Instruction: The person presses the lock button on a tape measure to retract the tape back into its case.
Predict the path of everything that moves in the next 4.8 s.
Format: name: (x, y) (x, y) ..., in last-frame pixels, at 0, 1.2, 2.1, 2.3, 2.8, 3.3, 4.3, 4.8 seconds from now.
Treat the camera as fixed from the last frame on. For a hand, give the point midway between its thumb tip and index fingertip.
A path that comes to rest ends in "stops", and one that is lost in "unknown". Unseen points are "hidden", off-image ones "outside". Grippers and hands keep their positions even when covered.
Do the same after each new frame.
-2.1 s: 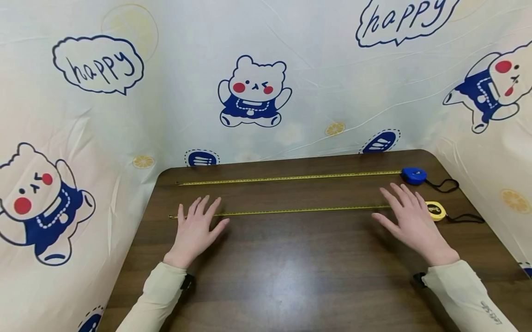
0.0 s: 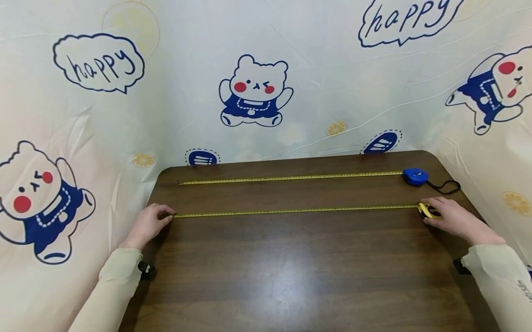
yellow tape measure: (429, 211) (434, 208) (435, 207) (436, 206) (432, 206) (423, 207) (410, 207) (405, 209)
left hand: (164, 217) (161, 214) (161, 213) (161, 212) (166, 213) (176, 213) (187, 213) (192, 213)
right hand: (417, 212) (421, 213) (422, 213) (422, 215) (419, 204) (409, 208) (397, 208) (391, 210)

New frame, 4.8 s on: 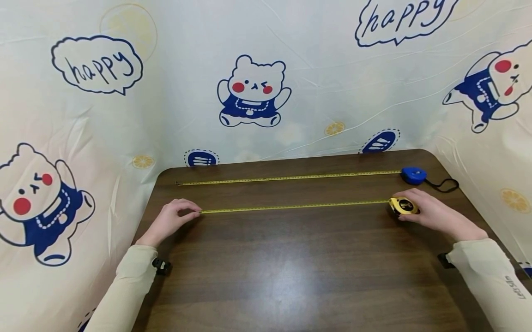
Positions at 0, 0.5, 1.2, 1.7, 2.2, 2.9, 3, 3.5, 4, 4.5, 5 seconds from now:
yellow tape measure: (403, 207) (396, 207) (387, 208) (381, 208) (375, 208) (366, 210) (364, 210) (356, 210) (351, 210) (346, 212) (339, 213)
left hand: (192, 214) (196, 213) (205, 212) (209, 213) (213, 213) (222, 212) (223, 212) (228, 211) (233, 211) (239, 211) (244, 211)
right hand: (390, 208) (383, 209) (373, 209) (367, 210) (361, 209) (352, 210) (350, 211) (343, 212) (337, 212) (332, 214) (325, 215)

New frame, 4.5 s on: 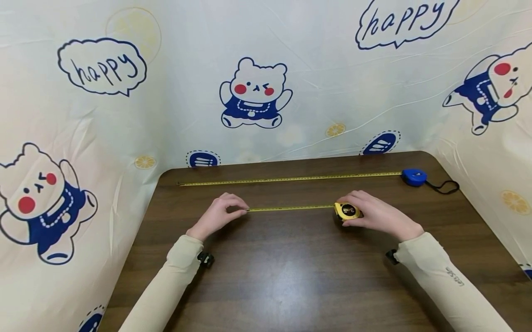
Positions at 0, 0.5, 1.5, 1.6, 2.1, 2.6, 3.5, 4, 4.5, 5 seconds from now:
yellow tape measure: (347, 213) (340, 214) (323, 213) (322, 213) (315, 216) (311, 218) (321, 216) (345, 214) (375, 210) (401, 208)
left hand: (240, 211) (246, 212) (262, 210) (264, 211) (274, 213) (280, 214) (275, 214) (263, 214) (250, 214) (237, 215)
right hand: (333, 215) (326, 216) (310, 216) (309, 216) (302, 218) (297, 221) (306, 220) (332, 215) (361, 211) (387, 210)

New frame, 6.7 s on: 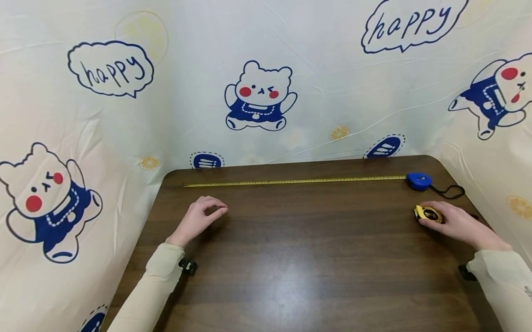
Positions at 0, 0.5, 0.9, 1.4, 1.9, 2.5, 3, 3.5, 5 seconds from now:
blue tape measure: (419, 182) (419, 182) (419, 182) (418, 181) (418, 181) (417, 183) (419, 186) (422, 188) (441, 193)
left hand: (218, 211) (207, 201) (195, 191) (185, 186) (179, 185) (177, 187) (174, 192) (173, 193) (157, 199)
right hand: (414, 214) (417, 200) (416, 193) (417, 183) (409, 181) (410, 184) (409, 186) (413, 187) (429, 198)

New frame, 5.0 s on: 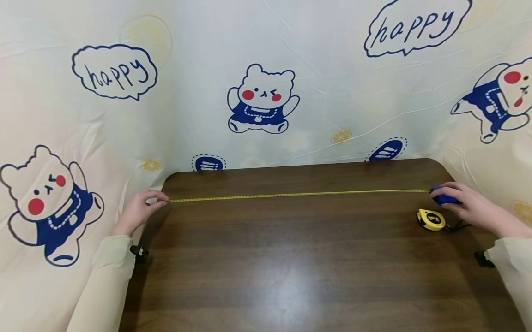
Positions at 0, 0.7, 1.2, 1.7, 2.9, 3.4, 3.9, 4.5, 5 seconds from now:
blue tape measure: (445, 196) (445, 196) (438, 196) (433, 198) (415, 199) (408, 200) (401, 200) (391, 201) (385, 201)
left hand: (159, 202) (160, 203) (166, 201) (172, 202) (190, 204) (198, 203) (207, 203) (214, 203) (221, 203)
right hand: (432, 201) (433, 203) (426, 195) (423, 200) (404, 201) (396, 201) (388, 201) (379, 201) (373, 202)

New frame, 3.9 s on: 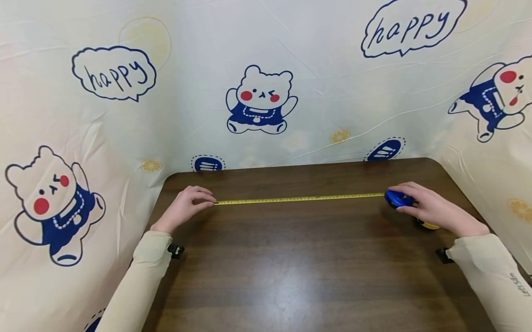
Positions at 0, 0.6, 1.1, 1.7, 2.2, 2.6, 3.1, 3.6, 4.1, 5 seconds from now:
blue tape measure: (399, 199) (390, 200) (383, 201) (375, 201) (366, 202) (361, 202) (353, 202) (346, 203) (339, 204) (326, 206)
left hand: (205, 204) (213, 204) (220, 203) (226, 203) (233, 203) (238, 202) (244, 202) (250, 203) (258, 202) (266, 204)
right hand: (386, 201) (377, 201) (371, 202) (361, 202) (353, 203) (348, 203) (340, 203) (333, 204) (326, 206) (312, 209)

